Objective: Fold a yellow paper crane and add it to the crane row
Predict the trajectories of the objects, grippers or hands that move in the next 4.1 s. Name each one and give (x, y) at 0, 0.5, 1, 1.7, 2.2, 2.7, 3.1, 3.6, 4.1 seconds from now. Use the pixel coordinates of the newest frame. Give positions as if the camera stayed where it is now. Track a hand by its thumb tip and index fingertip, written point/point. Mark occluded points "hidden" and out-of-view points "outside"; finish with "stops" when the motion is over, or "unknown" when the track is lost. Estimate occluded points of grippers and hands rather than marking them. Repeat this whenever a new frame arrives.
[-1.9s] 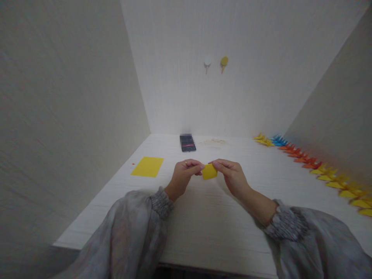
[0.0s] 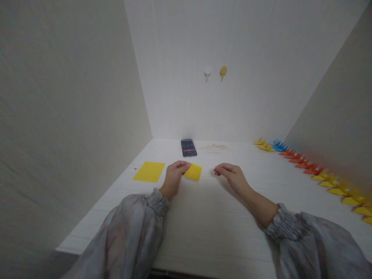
folded yellow origami paper: (193, 172) (205, 185) (199, 177) (203, 189) (207, 179) (194, 174) (200, 181) (206, 179) (207, 176)
left hand: (192, 165)/(191, 166) (205, 174)/(204, 176) (197, 168)/(194, 170) (204, 177)/(203, 179) (200, 169)/(201, 173) (194, 166)/(193, 169) (200, 170)/(198, 173) (205, 175)/(202, 178) (204, 174)/(200, 176)
right hand: (215, 169)/(214, 174) (207, 175)/(206, 181) (212, 170)/(210, 175) (205, 178)/(205, 184) (211, 171)/(210, 177) (211, 172)/(212, 178) (205, 172)/(207, 174) (208, 170)/(209, 177) (209, 169)/(210, 174)

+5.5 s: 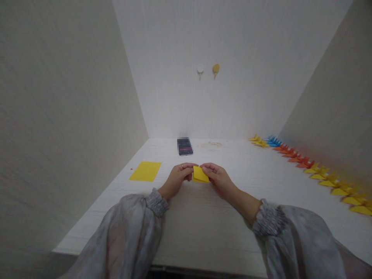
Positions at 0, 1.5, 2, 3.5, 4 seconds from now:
folded yellow origami paper: (200, 174) (194, 181) (195, 182) (196, 183) (197, 184)
left hand: (195, 170)/(199, 167) (195, 172)/(195, 177) (197, 171)/(196, 176) (199, 172)/(198, 174) (201, 176)/(201, 174)
right hand: (203, 169)/(200, 169) (205, 177)/(198, 175) (207, 177)/(197, 175) (200, 174)/(201, 176) (200, 175)/(202, 178)

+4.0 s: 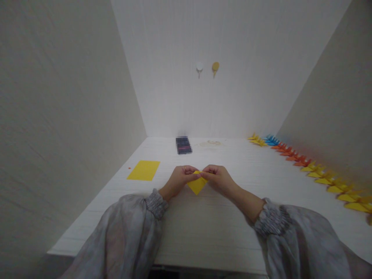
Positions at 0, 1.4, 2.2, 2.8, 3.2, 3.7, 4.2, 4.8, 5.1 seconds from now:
folded yellow origami paper: (197, 183) (194, 184) (189, 180) (194, 185) (189, 181) (193, 190) (200, 184) (200, 185) (195, 170)
left hand: (201, 175)/(201, 173) (200, 174)/(198, 173) (193, 171)/(191, 171) (201, 176)/(199, 176) (194, 174)/(192, 173) (200, 177)/(199, 179) (197, 176)/(197, 177) (202, 177)/(201, 179) (194, 164)/(193, 165)
right hand: (200, 174)/(202, 176) (203, 173)/(202, 173) (212, 162)/(211, 164) (202, 174)/(203, 175) (213, 164)/(213, 167) (201, 175)/(202, 178) (207, 171)/(208, 173) (203, 170)/(201, 170) (200, 180)/(198, 164)

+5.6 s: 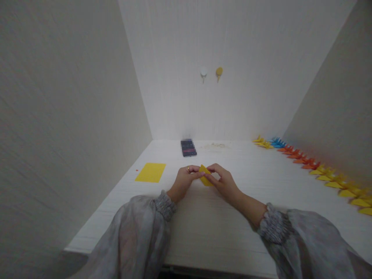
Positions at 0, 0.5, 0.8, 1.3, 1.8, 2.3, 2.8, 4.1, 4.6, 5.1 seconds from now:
folded yellow origami paper: (205, 175) (206, 184) (206, 189) (209, 179) (210, 178) (209, 173) (204, 174) (204, 180) stops
right hand: (205, 174)/(205, 172) (205, 177)/(205, 182) (203, 181)/(204, 185) (208, 174)/(210, 176) (210, 172)/(211, 174) (211, 169)/(211, 171) (211, 176)/(206, 167) (211, 176)/(204, 174) stops

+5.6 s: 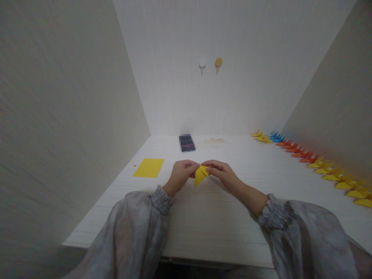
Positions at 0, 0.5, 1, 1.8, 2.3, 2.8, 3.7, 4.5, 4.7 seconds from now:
right hand: (207, 170)/(202, 167) (204, 171)/(204, 172) (204, 170)/(205, 172) (204, 170)/(205, 172) (206, 168)/(208, 169) (208, 164)/(207, 167) (211, 162)/(208, 165) (208, 171)/(207, 173) (209, 170)/(208, 173)

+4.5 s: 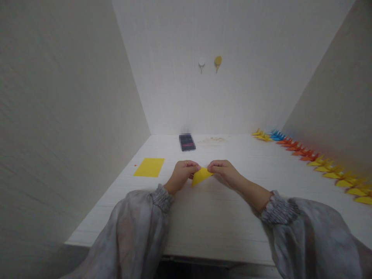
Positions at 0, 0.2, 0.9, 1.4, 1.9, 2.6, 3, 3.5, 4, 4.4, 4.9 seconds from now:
folded yellow origami paper: (201, 175) (200, 174) (202, 177) (206, 178) (206, 167) (207, 167) (206, 163) stops
left hand: (202, 168)/(200, 169) (201, 167)/(199, 168) (203, 167)/(203, 170) (204, 170)/(202, 170) (201, 163)/(199, 165) (203, 164)/(202, 166) (206, 169)/(201, 163) (209, 169)/(203, 167) (211, 175)/(206, 168) (204, 166)/(199, 159) (209, 167)/(202, 165)
right hand: (209, 170)/(208, 172) (210, 168)/(209, 171) (204, 172)/(205, 174) (206, 171)/(207, 172) (206, 168)/(204, 166) (208, 165)/(211, 171) (208, 163)/(212, 171) (209, 161)/(212, 169) (210, 159)/(213, 168) (211, 161)/(214, 167) (206, 171)/(209, 174)

